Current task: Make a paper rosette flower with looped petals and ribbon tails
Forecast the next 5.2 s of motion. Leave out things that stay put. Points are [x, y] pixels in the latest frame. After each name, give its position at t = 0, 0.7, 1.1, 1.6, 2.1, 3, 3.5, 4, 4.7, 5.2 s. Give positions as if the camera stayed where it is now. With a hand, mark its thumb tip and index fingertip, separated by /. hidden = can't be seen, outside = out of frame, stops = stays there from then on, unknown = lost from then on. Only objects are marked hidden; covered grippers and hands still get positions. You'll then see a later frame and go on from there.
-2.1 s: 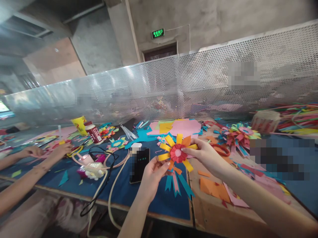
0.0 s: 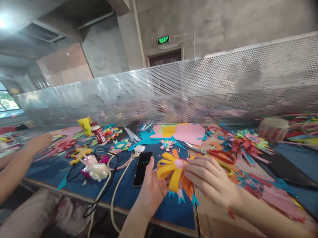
yellow and orange looped paper flower: [177, 168] [183, 183] [182, 184] [182, 184] [183, 186] [183, 187] [176, 187] [164, 210] [180, 208] [179, 201]
left hand: [155, 156]/[172, 163] [177, 179]/[174, 172] [175, 181]/[174, 172] [174, 181]/[174, 173] [174, 183]/[174, 174] [176, 184]/[177, 175] [170, 184]/[170, 172] [153, 206]/[152, 194] [174, 201]/[171, 191] [171, 194]/[170, 184]
right hand: [197, 180]/[183, 175] [203, 202]/[194, 187] [203, 206]/[193, 191] [201, 204]/[192, 192] [200, 186]/[193, 177] [189, 168]/[187, 175] [209, 140]/[208, 145] unknown

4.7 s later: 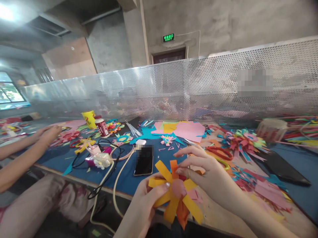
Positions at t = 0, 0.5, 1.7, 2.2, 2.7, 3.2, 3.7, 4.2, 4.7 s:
yellow and orange looped paper flower: [177, 189] [177, 185] [177, 174] [177, 178] [178, 179] [177, 178] [163, 157] [174, 149] [175, 151]
small orange paper loop petal: hidden hidden hidden hidden hidden hidden [180, 169] [182, 164] [183, 160]
left hand: [172, 183]/[170, 176] [170, 178]/[170, 171] [154, 166]/[165, 156] [175, 173]/[173, 170] [175, 176]/[174, 172] [174, 173]/[173, 169] [160, 153]/[160, 152] [171, 147]/[171, 145] [173, 148]/[172, 145]
right hand: [179, 168]/[178, 175] [194, 153]/[193, 160] [192, 187]/[183, 179] [192, 193]/[181, 188] [196, 199]/[181, 193] [191, 198]/[180, 195] [187, 168]/[187, 169] [185, 166]/[188, 168] [187, 162]/[189, 165]

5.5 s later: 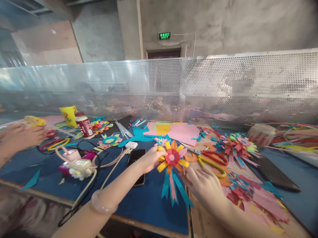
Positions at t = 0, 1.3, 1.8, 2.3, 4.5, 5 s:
yellow and orange looped paper flower: [172, 157] [171, 156] [171, 156] [171, 158] [172, 165] [172, 165]
yellow hot glue gun: [35, 122] [35, 122] [35, 122] [35, 122] [35, 122] [61, 98]
small orange paper loop petal: [180, 169] [179, 166] [179, 167] [178, 169] [187, 165] [187, 161]
right hand: [184, 172]/[188, 176] [179, 167]/[184, 175] [179, 168]/[183, 174] [179, 171]/[180, 173] [188, 167]/[186, 168] [190, 164]/[189, 166]

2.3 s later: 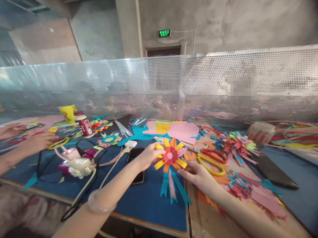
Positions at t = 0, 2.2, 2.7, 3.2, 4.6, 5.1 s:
yellow and orange looped paper flower: [170, 156] [171, 163] stops
yellow hot glue gun: [53, 131] [53, 131] [67, 103] [83, 70] [223, 158] [214, 173]
small orange paper loop petal: [177, 167] [186, 163] [186, 159] [186, 158] hidden [162, 182]
right hand: [178, 170]/[178, 171] [187, 166]/[185, 166] [189, 162]/[188, 164] [190, 155]/[181, 163] [217, 170]/[206, 177] unknown

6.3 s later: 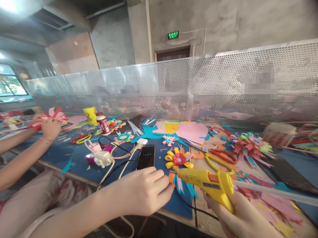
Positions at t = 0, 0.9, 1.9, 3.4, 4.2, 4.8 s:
yellow hot glue gun: [210, 182] [210, 183] hidden [103, 139] stops
small orange paper loop petal: [172, 177] [169, 176] [167, 179] [111, 151] [181, 153] [186, 158]
left hand: [166, 191]/[170, 187] [163, 190]/[168, 186] [161, 193]/[167, 191] [97, 161]/[115, 158] [179, 162]/[185, 158] [185, 167]/[190, 164]
right hand: [203, 201]/[223, 224] [202, 198]/[218, 220] unknown

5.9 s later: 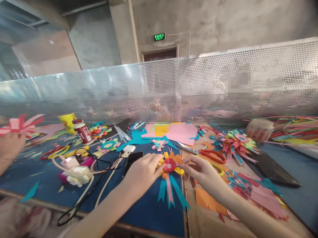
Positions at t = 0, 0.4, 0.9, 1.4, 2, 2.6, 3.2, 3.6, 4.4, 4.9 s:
yellow and orange looped paper flower: [169, 165] [170, 165] [169, 154] [170, 151] stops
left hand: [164, 164]/[165, 160] [168, 163]/[166, 162] [167, 150]/[163, 148] [168, 148]/[163, 143] [171, 151]/[162, 141] [171, 150]/[168, 143] stops
right hand: [180, 164]/[182, 168] [185, 161]/[186, 165] [185, 163]/[185, 169] [183, 164]/[185, 171] [184, 163]/[182, 168] [185, 161]/[183, 167] [185, 161]/[182, 165] [184, 161]/[182, 164] [185, 160]/[181, 161] [185, 161]/[181, 160]

